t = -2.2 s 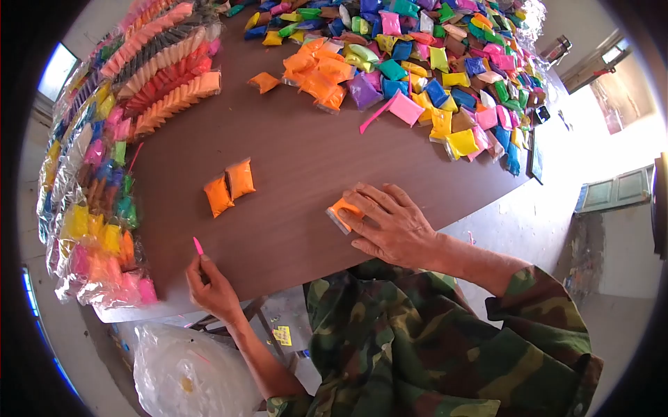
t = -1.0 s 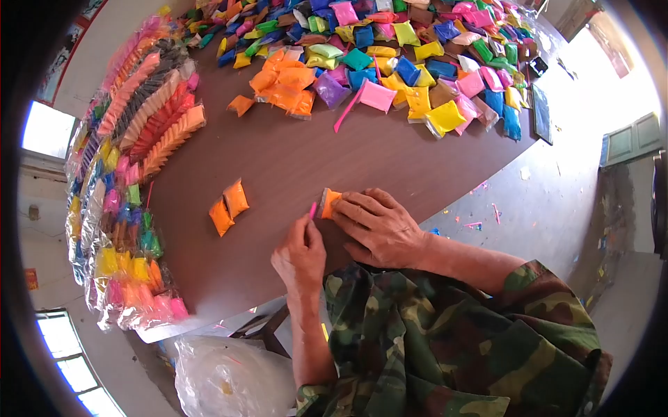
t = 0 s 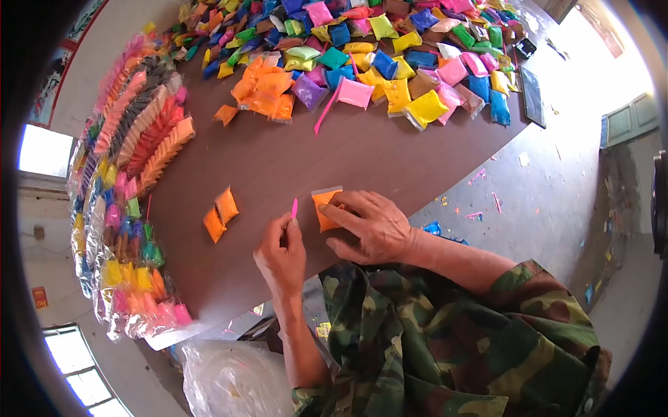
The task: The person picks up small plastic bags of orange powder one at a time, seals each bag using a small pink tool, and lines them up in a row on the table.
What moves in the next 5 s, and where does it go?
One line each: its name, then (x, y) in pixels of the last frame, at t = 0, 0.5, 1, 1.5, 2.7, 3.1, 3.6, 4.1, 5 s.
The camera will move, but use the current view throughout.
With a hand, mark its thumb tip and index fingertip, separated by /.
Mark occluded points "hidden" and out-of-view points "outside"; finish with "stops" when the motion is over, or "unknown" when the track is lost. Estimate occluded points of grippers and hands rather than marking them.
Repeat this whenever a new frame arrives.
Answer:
small pink tool: (294, 210) (304, 211) (302, 221) (306, 224) (310, 206) (309, 202) (313, 196) (314, 220) (306, 237)
orange powder bag: (328, 208) (323, 210) (322, 210) (323, 210) (322, 214) (322, 215) (322, 217) (321, 218) (321, 224)
left hand: (292, 222)/(290, 218) (302, 223)/(300, 222) (305, 232)/(304, 232) (304, 235)/(303, 235) (303, 214)/(300, 214) (302, 214)/(299, 211) (305, 202)/(303, 203) (307, 227)/(305, 231) (307, 250)/(305, 249)
right hand: (335, 240)/(326, 212) (339, 228)/(331, 216) (339, 227)/(330, 216) (338, 226)/(330, 216) (337, 232)/(330, 220) (343, 230)/(330, 221) (343, 230)/(330, 222) (341, 232)/(331, 225) (335, 234)/(331, 224)

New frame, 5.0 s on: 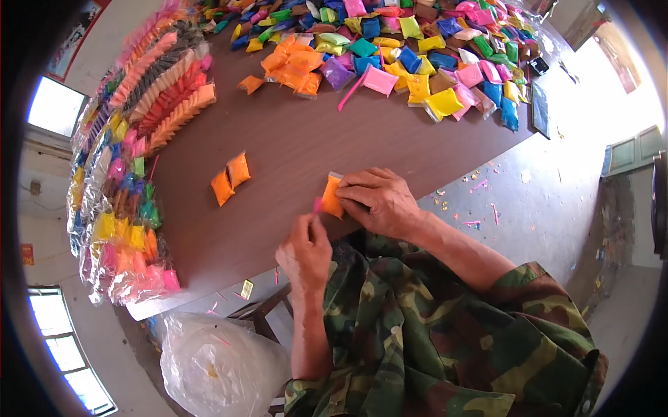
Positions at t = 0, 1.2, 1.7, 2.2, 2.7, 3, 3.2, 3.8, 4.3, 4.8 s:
small pink tool: (317, 207) (222, 231) stops
orange powder bag: (334, 195) (289, 170) (258, 157) stops
orange powder bag: (250, 84) (250, 84) (250, 84) (250, 84) (250, 84) (250, 87) (253, 95) (343, 171) stops
left hand: (316, 220)/(315, 219) (225, 239)/(225, 240) stops
right hand: (348, 205)/(345, 195) (298, 187)/(286, 170) (267, 168)/(254, 156) (267, 176)/(252, 156) (252, 132)/(239, 114) (255, 101)/(242, 88) (261, 107)/(242, 95) (351, 207)/(336, 166) (348, 224)/(336, 168) (344, 223)/(336, 165)

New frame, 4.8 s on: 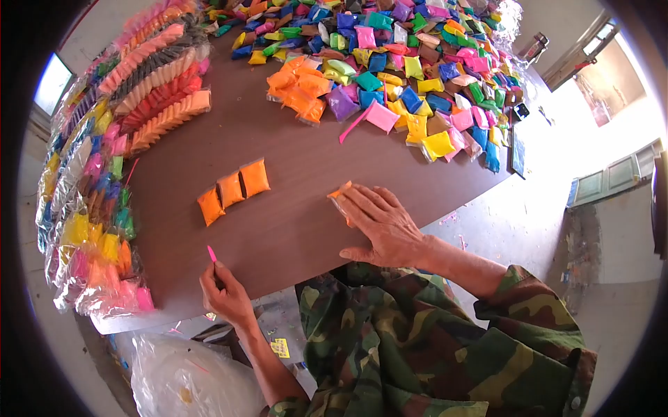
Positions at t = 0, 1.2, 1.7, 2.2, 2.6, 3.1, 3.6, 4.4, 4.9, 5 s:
small pink tool: (212, 254) (211, 254) (211, 254) (214, 254) (339, 221) (346, 217) (350, 215) (354, 203) (315, 219) (328, 221)
orange powder bag: (345, 202) (360, 230) (359, 226) (354, 218) (355, 218) (359, 216) (361, 217) (363, 217) (357, 219) (358, 223)
left hand: (215, 264)/(213, 263) (215, 262)/(214, 263) (214, 262)/(212, 261) (218, 262)/(216, 262) (334, 231)/(333, 223) (332, 233)/(339, 218) (339, 227)/(342, 220) (343, 211)/(342, 207) (309, 230)/(308, 227) (322, 231)/(320, 226)
right hand: (343, 254)/(340, 197) (366, 225)/(357, 223) (364, 217)/(360, 197) (357, 258)/(350, 226) (359, 254)/(351, 224) (358, 248)/(353, 222) (358, 246)/(356, 225) stops

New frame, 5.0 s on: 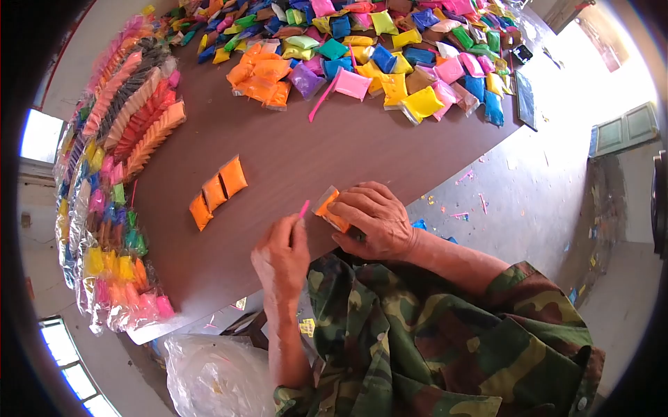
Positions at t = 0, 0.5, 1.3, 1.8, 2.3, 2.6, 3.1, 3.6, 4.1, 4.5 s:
small pink tool: (304, 210) (316, 206) (249, 242) (203, 253) stops
orange powder bag: (332, 208) (333, 209) (332, 204) (337, 203) (331, 196) (290, 161) (235, 158) (220, 174) (199, 208) (195, 213)
left hand: (298, 222)/(297, 217) (308, 215)/(306, 209) (250, 254)/(247, 249) (206, 262)/(204, 258) (207, 263)/(204, 260) stops
right hand: (340, 234)/(333, 212) (346, 231)/(336, 216) (347, 254)/(323, 217) (348, 257)/(323, 215) (335, 236)/(316, 196) (288, 185)/(271, 159) (232, 179)/(216, 160) (221, 190)/(200, 176) (199, 233)/(183, 216) (197, 239)/(178, 213)

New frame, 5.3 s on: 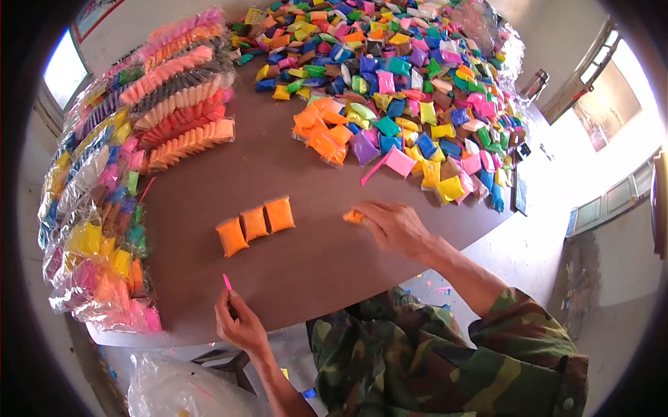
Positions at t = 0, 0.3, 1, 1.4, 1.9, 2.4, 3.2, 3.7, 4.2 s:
small pink tool: (228, 283) (227, 282) (227, 281) (230, 280) (342, 268) (361, 244) (374, 240) (372, 253) (360, 252)
orange powder bag: (355, 217) (377, 245) (369, 245) (373, 245) (378, 253) (383, 252) (382, 252) (383, 256) (384, 258)
left hand: (229, 292)/(226, 289) (231, 291)/(227, 287) (231, 290)/(226, 286) (231, 290)/(227, 286) (336, 278)/(332, 274) (354, 254)/(354, 249) (366, 243)/(364, 242) (362, 257)/(358, 258) (355, 261)/(352, 263)
right hand: (370, 220)/(356, 208) (386, 241)/(378, 226) (370, 282)/(369, 240) (373, 276)/(373, 238) (381, 274)/(379, 253) (382, 271)/(383, 254) (385, 270)/(384, 256) (387, 268)/(385, 258) (386, 263)/(389, 255)

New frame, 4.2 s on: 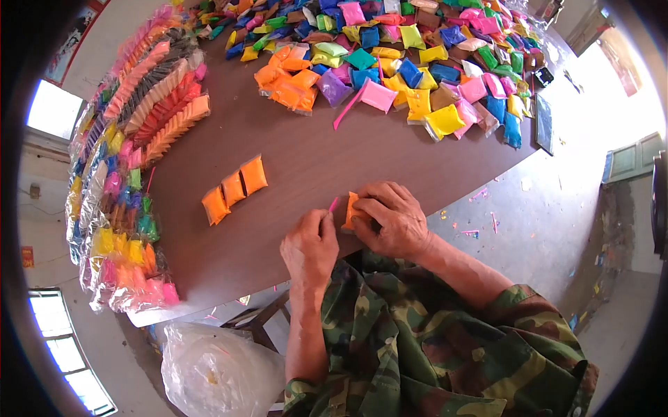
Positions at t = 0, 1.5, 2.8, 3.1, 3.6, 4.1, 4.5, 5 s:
small pink tool: (334, 205) (344, 227) (209, 261) stops
orange powder bag: (356, 212) (362, 214) (230, 182) stops
orange powder bag: hidden hidden hidden hidden hidden (287, 92) (302, 97) (321, 148)
orange powder bag: hidden hidden hidden hidden hidden hidden (299, 104) (339, 123)
purple powder bag: (334, 89) (334, 89) (334, 89) (334, 89) (334, 89) (337, 94) (339, 100) (343, 108)
left hand: (328, 216)/(325, 218) (337, 237)/(334, 241) (214, 268)/(213, 268) stops
right hand: (360, 217)/(360, 209) (359, 215)/(359, 202) (222, 198)/(219, 184) (224, 201)/(222, 189) (225, 203)/(222, 196) (289, 113)/(279, 83) (312, 110)/(301, 88) (343, 158)/(336, 146)

